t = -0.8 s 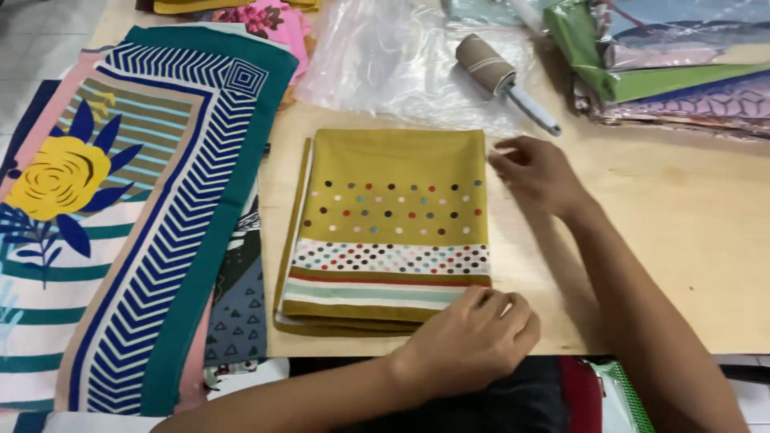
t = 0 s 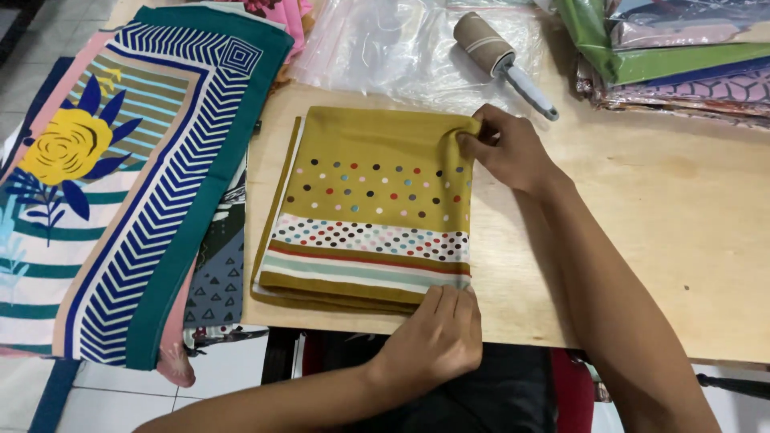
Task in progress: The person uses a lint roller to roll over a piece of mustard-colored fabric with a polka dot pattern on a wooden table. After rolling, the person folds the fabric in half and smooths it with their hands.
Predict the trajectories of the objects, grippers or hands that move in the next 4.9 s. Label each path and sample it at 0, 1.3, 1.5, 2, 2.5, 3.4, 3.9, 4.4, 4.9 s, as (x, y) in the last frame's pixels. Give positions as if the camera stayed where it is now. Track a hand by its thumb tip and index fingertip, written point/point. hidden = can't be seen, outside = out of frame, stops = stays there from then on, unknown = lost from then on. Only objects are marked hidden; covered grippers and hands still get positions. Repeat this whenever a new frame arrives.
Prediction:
mustard polka dot fabric: (367, 209) (439, 221) (435, 221) (432, 217) (429, 219) (443, 221) (455, 186) (430, 220) (428, 220)
lint roller with gray-blue handle: (498, 59) (498, 59) (498, 59) (498, 59) (498, 59) (498, 59) (502, 61) (501, 65) (528, 93)
left hand: (466, 296)/(463, 289) (355, 218)/(336, 211) (346, 218)/(323, 207) (398, 161)/(393, 127) (392, 167)/(371, 120) (483, 214)/(499, 188) (503, 228)/(502, 259) (506, 282)/(499, 275) (502, 280)/(500, 275)
right hand: (462, 139)/(472, 139) (491, 130)/(500, 106) (484, 123)/(489, 105) (480, 141)/(476, 126) (441, 207)/(462, 123) (496, 159)/(497, 122) (547, 123)/(553, 95) (536, 112)/(554, 96) (555, 89)/(565, 131)

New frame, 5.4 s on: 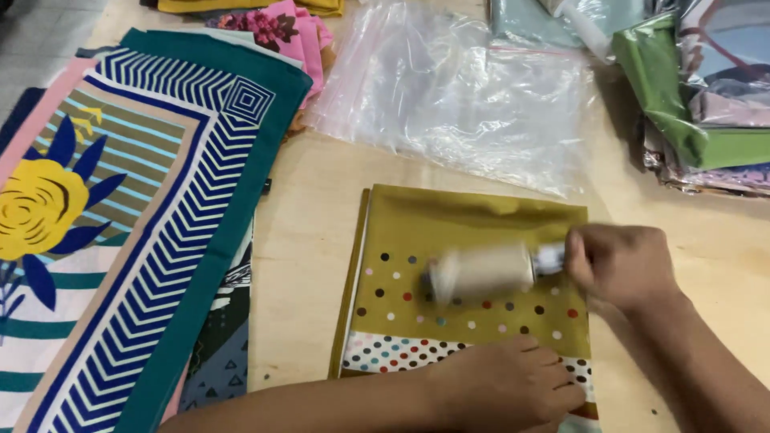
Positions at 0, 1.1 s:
mustard polka dot fabric: (469, 319) (460, 294)
lint roller with gray-blue handle: (515, 266) (509, 210)
left hand: (568, 411)/(560, 402) (558, 408)/(528, 394)
right hand: (570, 238)/(575, 254) (616, 218)/(613, 247)

